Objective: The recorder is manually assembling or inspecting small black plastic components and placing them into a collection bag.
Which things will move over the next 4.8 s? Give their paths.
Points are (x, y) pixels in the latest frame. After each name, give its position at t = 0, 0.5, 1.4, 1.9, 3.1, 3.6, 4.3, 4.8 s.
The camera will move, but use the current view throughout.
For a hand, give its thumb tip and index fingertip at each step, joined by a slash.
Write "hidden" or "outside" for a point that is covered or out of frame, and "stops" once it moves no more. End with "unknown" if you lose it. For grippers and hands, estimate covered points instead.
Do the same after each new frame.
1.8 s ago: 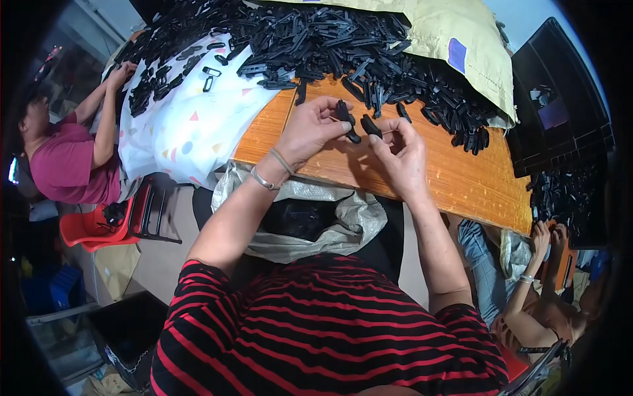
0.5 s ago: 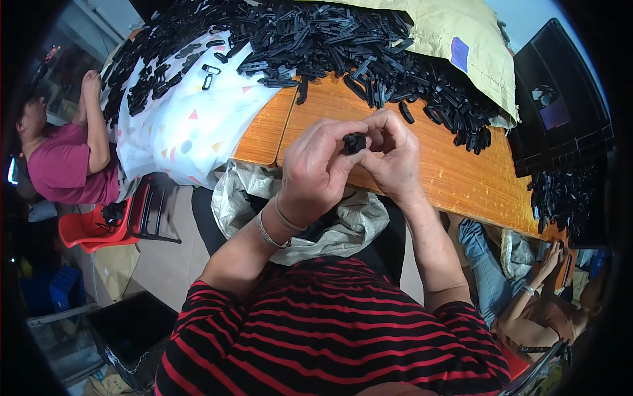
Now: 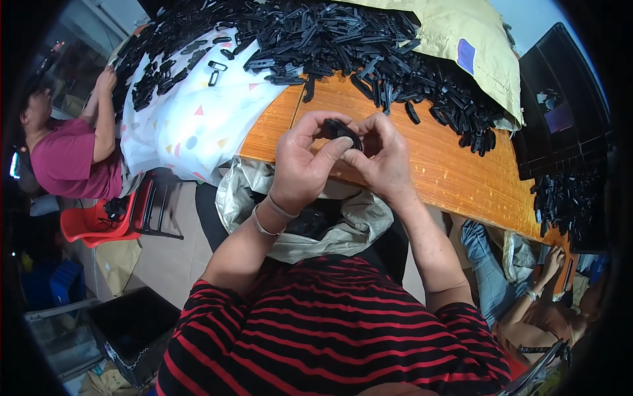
long black plastic clip part: (338, 131) (324, 130) hidden hidden hidden hidden hidden hidden
long black plastic clip part: hidden hidden (366, 70) (358, 114) (352, 116) (354, 133) hidden hidden
short black plastic clip part: (412, 113) (412, 113) (395, 123) (393, 130) (368, 122) (366, 135) hidden hidden
left hand: (347, 140)/(345, 122) (332, 136)/(332, 121) (356, 89)/(360, 86) (355, 109)/(353, 104) (363, 132)/(358, 107) (363, 141)/(362, 124) (329, 190)/(326, 178) (372, 92)/(373, 93)
right hand: (336, 151)/(356, 131) (324, 151)/(346, 135) (400, 127)/(391, 118) (395, 134)/(395, 124) (367, 132)/(371, 125) (358, 146)/(364, 130) (377, 138)/(378, 134) (409, 101)/(408, 97)

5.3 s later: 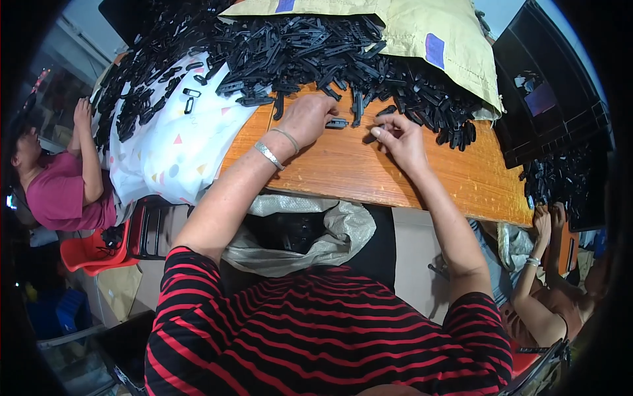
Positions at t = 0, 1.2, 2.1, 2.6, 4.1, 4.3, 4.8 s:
long black plastic clip part: (335, 123) (329, 120) (294, 175) hidden hidden hidden hidden
short black plastic clip part: (373, 136) (344, 126) (301, 178) hidden hidden hidden hidden
long black plastic clip part: (357, 109) (357, 109) (357, 109) (357, 109) (336, 111) (331, 115) (333, 119)
short black plastic clip part: (387, 111) (387, 111) (387, 111) (385, 117) (349, 123) stops
left hand: (330, 117)/(332, 112) (340, 132)/(336, 115) (312, 174)/(308, 175) (348, 131)/(347, 122) (341, 125)/(339, 112) (343, 125)/(343, 111) (344, 130)/(340, 112)
right hand: (372, 130)/(373, 120) (345, 135)/(350, 126) (297, 199)/(314, 183) (387, 116)/(388, 111) (350, 131)/(355, 124) stops

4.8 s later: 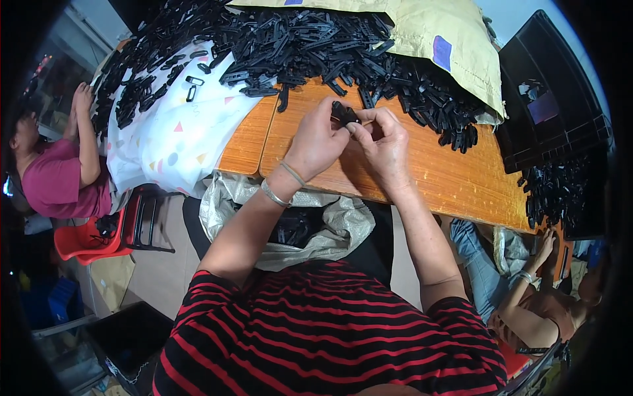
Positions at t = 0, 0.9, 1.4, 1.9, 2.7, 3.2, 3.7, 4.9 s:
long black plastic clip part: (340, 113) (322, 150) hidden hidden hidden hidden hidden hidden
short black plastic clip part: (351, 118) (330, 151) hidden hidden hidden hidden hidden hidden
long black plastic clip part: hidden hidden hidden (367, 104) (324, 121) (318, 116) (317, 125) (324, 111)
short black plastic clip part: hidden hidden hidden hidden (355, 114) (333, 116) (329, 125) (337, 113)
left hand: (350, 125)/(347, 107) (333, 150)/(329, 143) (316, 180)/(313, 174) (359, 101)/(362, 99) (328, 122)/(325, 112) (328, 123)/(325, 114) (334, 130)/(324, 115) (336, 121)/(325, 95)
right hand: (353, 126)/(359, 117) (323, 164)/(332, 143) (368, 124)/(368, 118) (381, 103)/(380, 97) (361, 118)/(360, 106) (339, 125)/(341, 117) (335, 134)/(338, 118) (339, 122)/(347, 109)

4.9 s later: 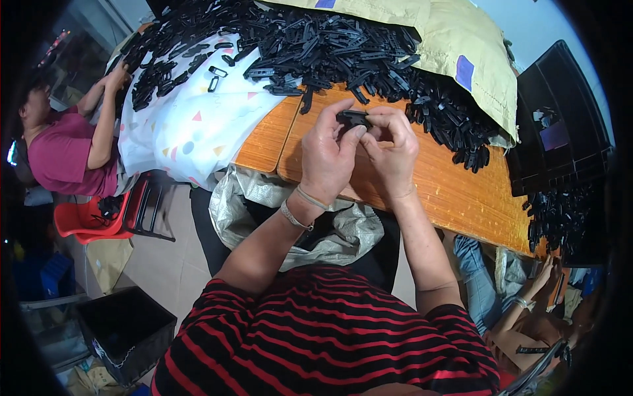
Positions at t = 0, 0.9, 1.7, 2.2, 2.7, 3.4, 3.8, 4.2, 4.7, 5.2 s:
long black plastic clip part: (348, 118) (333, 129) hidden hidden hidden hidden hidden hidden hidden hidden
short black plastic clip part: (360, 121) (349, 131) hidden hidden hidden hidden hidden hidden hidden hidden
long black plastic clip part: (307, 101) (307, 101) (307, 101) (307, 95) (318, 114) (327, 140) (317, 140) (315, 148) (295, 173) hidden
short black plastic clip part: (406, 122) (406, 122) (406, 122) (383, 123) (374, 129) (342, 139) (327, 143) (323, 151) (300, 176) hidden
left hand: (359, 129)/(351, 102) (341, 136)/(340, 122) (330, 203)/(330, 196) (312, 101)/(305, 95) (312, 113)/(306, 110) (328, 147)/(328, 132) (323, 151)/(321, 137) (325, 157)/(319, 135) (311, 174)/(307, 169) (319, 147)/(323, 138)
right hand: (361, 130)/(371, 119) (332, 140)/(341, 121) (377, 159)/(375, 151) (386, 128)/(387, 119) (379, 130)/(380, 124) (342, 149)/(345, 138) (331, 152)/(333, 141) (328, 159)/(333, 142) (302, 188)/(316, 175) (411, 119)/(411, 114)

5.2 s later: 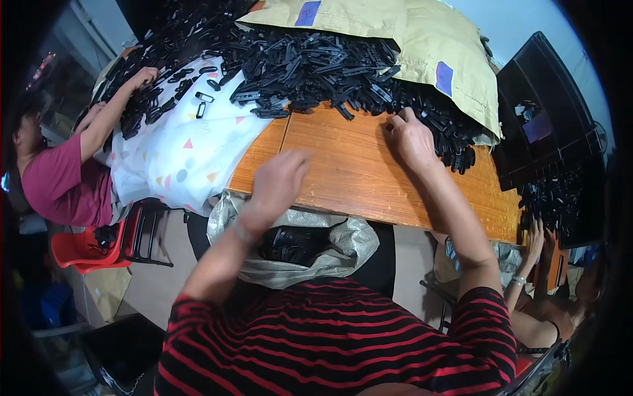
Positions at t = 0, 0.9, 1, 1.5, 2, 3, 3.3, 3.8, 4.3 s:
long black plastic clip part: hidden (338, 140) (339, 140) (342, 137) (332, 136) (326, 135) (318, 132) (309, 134) (315, 147)
short black plastic clip part: (391, 125) (358, 147) (357, 146) (366, 138) (345, 131) (341, 139) (333, 138) (327, 137) (328, 147)
left hand: (307, 166)/(310, 157) (327, 142)/(326, 135) (327, 142)/(326, 136) (331, 140)/(333, 131) (338, 141)/(337, 128) (338, 149)/(325, 115) (333, 146)/(323, 116) (317, 143)/(309, 116) (319, 149)/(319, 131)
right hand: (394, 129)/(393, 124) (365, 153)/(365, 147) (365, 153)/(364, 147) (369, 149)/(368, 136) (348, 138)/(349, 127) (332, 148)/(340, 129) (329, 148)/(337, 127) (329, 145)/(329, 130) (321, 153)/(324, 127)

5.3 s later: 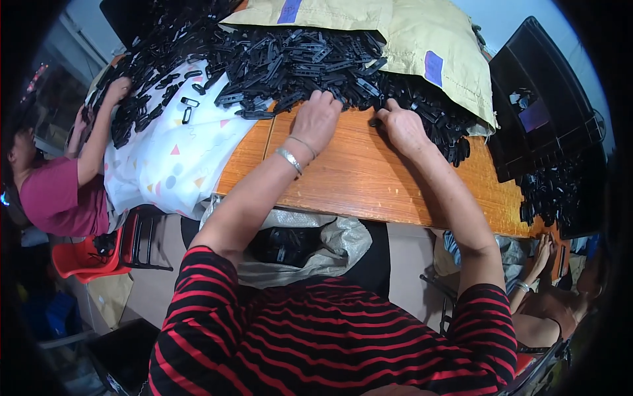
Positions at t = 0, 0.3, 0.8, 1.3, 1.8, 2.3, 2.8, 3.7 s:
long black plastic clip part: (330, 117) (330, 118) (328, 126) (315, 132) (307, 137) (304, 140) (309, 151) hidden
short black plastic clip part: (376, 122) (360, 129) (360, 145) (335, 127) (328, 137) (319, 142) (324, 148) hidden
left hand: (334, 111)/(339, 107) (326, 115)/(322, 113) (321, 129)/(315, 120) (326, 138)/(323, 120) (318, 141)/(315, 124) (323, 149)/(311, 123) (323, 157)/(309, 125) (287, 199)/(286, 194)
right hand: (384, 124)/(379, 116) (360, 137)/(362, 124) (366, 146)/(358, 135) (335, 136)/(335, 125) (335, 144)/(330, 128) (329, 153)/(325, 137) (314, 153)/(315, 128) (308, 201)/(320, 189)

